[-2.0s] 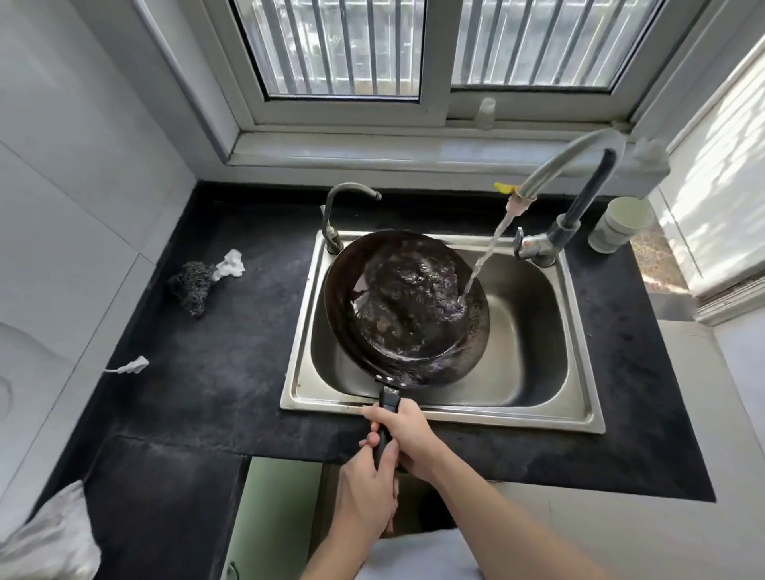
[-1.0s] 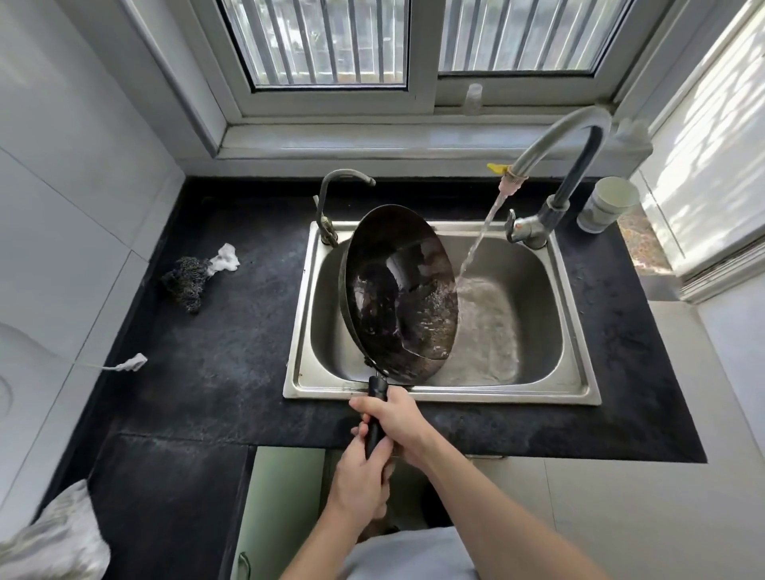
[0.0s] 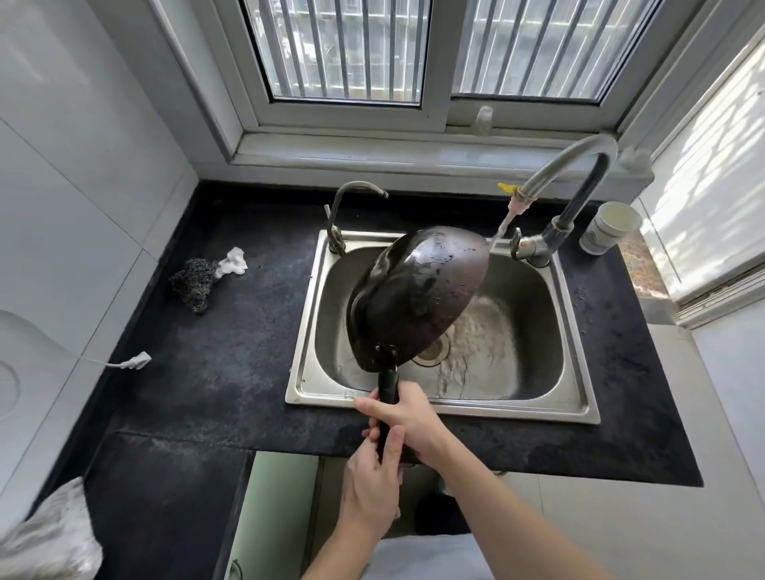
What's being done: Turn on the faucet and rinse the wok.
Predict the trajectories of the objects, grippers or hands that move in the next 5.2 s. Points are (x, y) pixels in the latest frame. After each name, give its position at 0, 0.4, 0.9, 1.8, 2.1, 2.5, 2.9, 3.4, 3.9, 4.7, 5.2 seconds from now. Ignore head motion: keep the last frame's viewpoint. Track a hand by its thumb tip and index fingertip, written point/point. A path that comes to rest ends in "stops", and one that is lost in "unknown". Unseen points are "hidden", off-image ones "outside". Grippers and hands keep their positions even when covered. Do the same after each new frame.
dark wok with black handle: (416, 297) (423, 310) (434, 306) (487, 320) (482, 320) (444, 315) (467, 330) (488, 321) (490, 318) stops
left hand: (398, 432)/(403, 460) (418, 435)/(419, 455) (430, 431)/(426, 441) (471, 442)/(457, 436) (459, 436)/(455, 441) (431, 447)/(430, 450) (437, 457)/(435, 457) (452, 431)/(448, 428) (458, 434)/(447, 429) (450, 429)/(437, 413) (443, 429)/(433, 414)
right hand: (354, 404)/(370, 407) (366, 406)/(377, 412) (380, 383)/(398, 403) (430, 390)/(442, 406) (422, 387)/(433, 404) (391, 396)/(406, 415) (408, 402)/(419, 425) (425, 383)/(442, 406) (431, 380)/(449, 401) (426, 383)/(442, 402) (428, 393)/(436, 411)

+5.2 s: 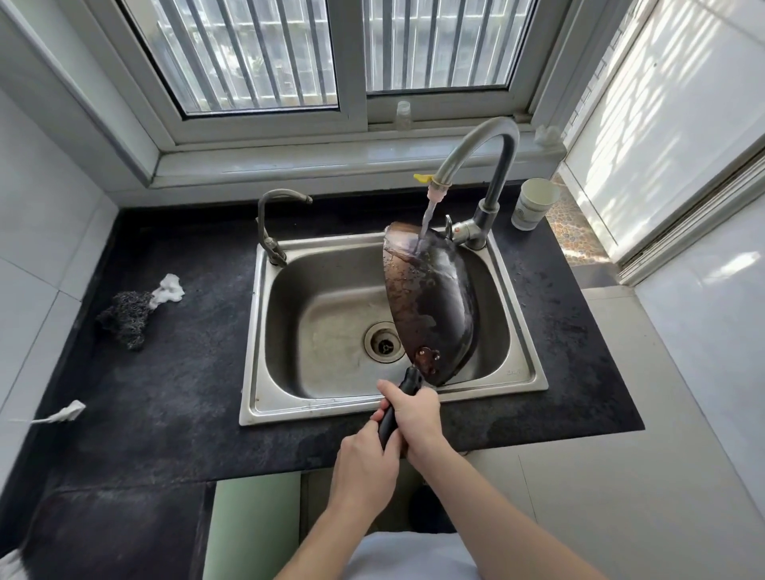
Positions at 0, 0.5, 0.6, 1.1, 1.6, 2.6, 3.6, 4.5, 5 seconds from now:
dark wok with black handle: (430, 303) (397, 325) (398, 323) (382, 298) (375, 297) (381, 291) (384, 307) (384, 314) (378, 318)
left hand: (395, 422)/(386, 409) (391, 450)/(398, 472) (392, 452)/(400, 468) (394, 425)/(402, 450) (397, 426)/(397, 449) (405, 424)/(402, 443) (364, 435)/(358, 444) (382, 436)/(391, 471) (388, 447)/(395, 470)
right hand: (379, 389)/(387, 406) (362, 408)/(374, 414) (360, 410)/(371, 414) (345, 378)/(366, 392) (340, 394)/(355, 397) (345, 387)/(369, 394) (338, 404)/(349, 423) (354, 415)/(358, 426) (351, 425)/(361, 431)

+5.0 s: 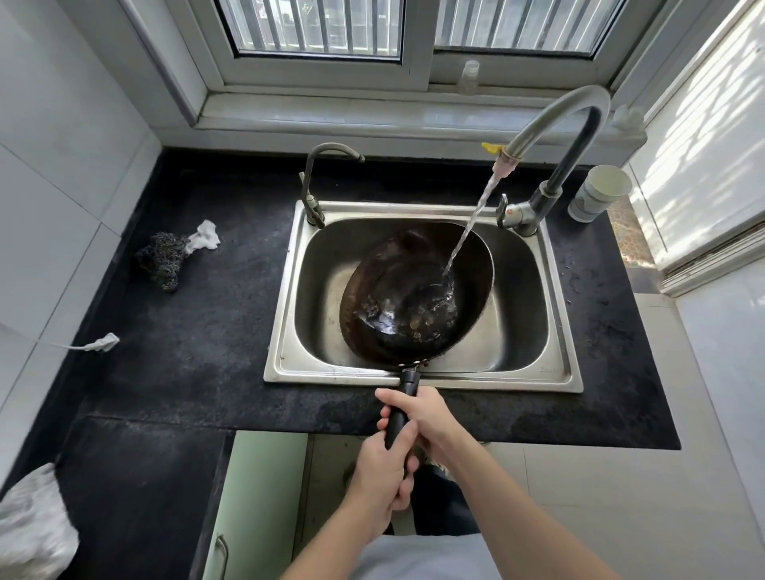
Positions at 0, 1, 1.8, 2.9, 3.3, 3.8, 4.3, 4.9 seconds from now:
dark wok with black handle: (417, 294) (432, 284) (447, 276) (441, 279) (430, 281) (434, 280) (398, 291) (412, 292)
left hand: (413, 426)/(417, 450) (412, 419)/(411, 451) (424, 413)/(425, 447) (427, 418)/(427, 443) (419, 418)/(424, 445) (413, 419)/(420, 452) (392, 434)/(404, 475) (387, 443)/(398, 475)
right hand: (376, 398)/(385, 405) (430, 386)/(434, 400) (498, 203)/(506, 178) (480, 332)/(486, 312) (412, 380)/(418, 396) (384, 386)/(399, 405) (363, 395)/(371, 396) (364, 392)/(372, 400)

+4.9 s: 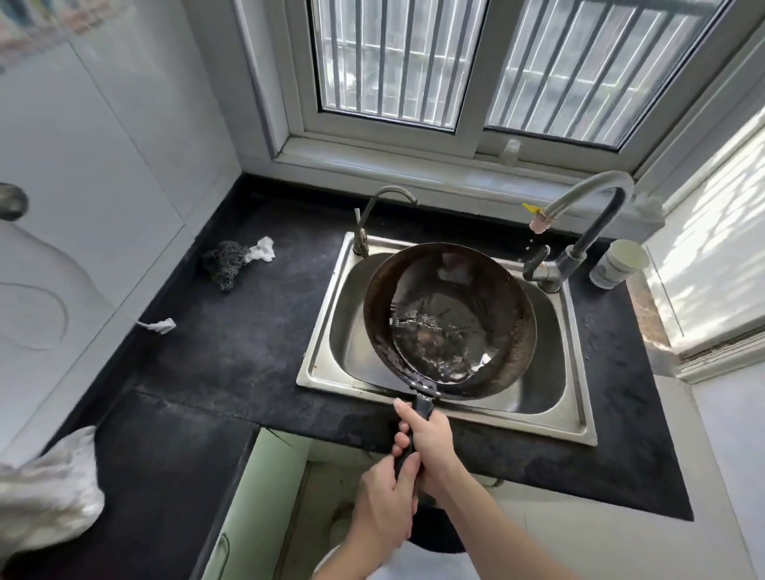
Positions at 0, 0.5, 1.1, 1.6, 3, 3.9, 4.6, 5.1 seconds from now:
dark wok with black handle: (449, 321) (430, 302) (424, 296) (424, 295) (437, 310) (454, 314) (478, 317) (486, 316)
left hand: (411, 455)/(416, 489) (413, 450)/(422, 483) (404, 426)/(417, 472) (399, 438)/(409, 478) (408, 455)/(411, 463) (455, 470)/(454, 476) (479, 474)/(474, 482) (487, 472)/(468, 463)
right hand: (393, 405)/(399, 414) (387, 406)/(395, 410) (378, 403)/(390, 408) (369, 400)/(388, 415) (383, 422)/(395, 427) (420, 436)/(432, 440) (438, 440)/(454, 440) (440, 441)/(457, 441)

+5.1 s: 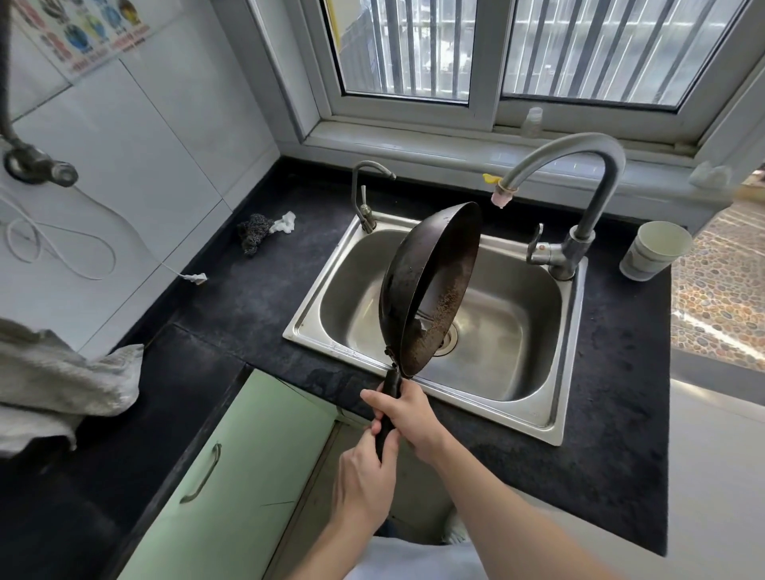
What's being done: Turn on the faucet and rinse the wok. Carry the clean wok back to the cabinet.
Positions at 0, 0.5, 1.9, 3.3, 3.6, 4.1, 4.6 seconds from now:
dark wok with black handle: (430, 288) (435, 289) (411, 291) (353, 306) (293, 354) outside outside
left hand: (391, 430)/(387, 422) (397, 429)/(390, 424) (358, 407)/(349, 439) (361, 453)/(359, 489) (347, 509)/(359, 546) outside outside
right hand: (363, 397)/(381, 401) (365, 398)/(383, 400) (342, 368)/(358, 377) (329, 424)/(339, 423) (305, 488)/(314, 482) outside outside

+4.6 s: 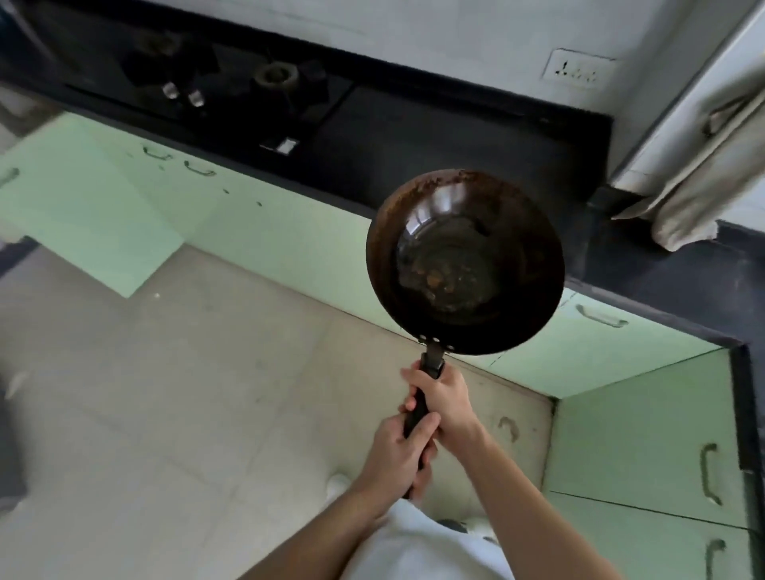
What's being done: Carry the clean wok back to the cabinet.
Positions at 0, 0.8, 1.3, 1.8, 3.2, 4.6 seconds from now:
dark wok with black handle: (465, 262) (119, 251) outside outside outside outside
left hand: (434, 417)/(432, 444) (175, 381)/(186, 402) (83, 288)/(101, 303) outside/(25, 277) outside outside
right hand: (403, 379)/(414, 379) (146, 377)/(153, 370) (51, 303)/(58, 295) outside outside outside

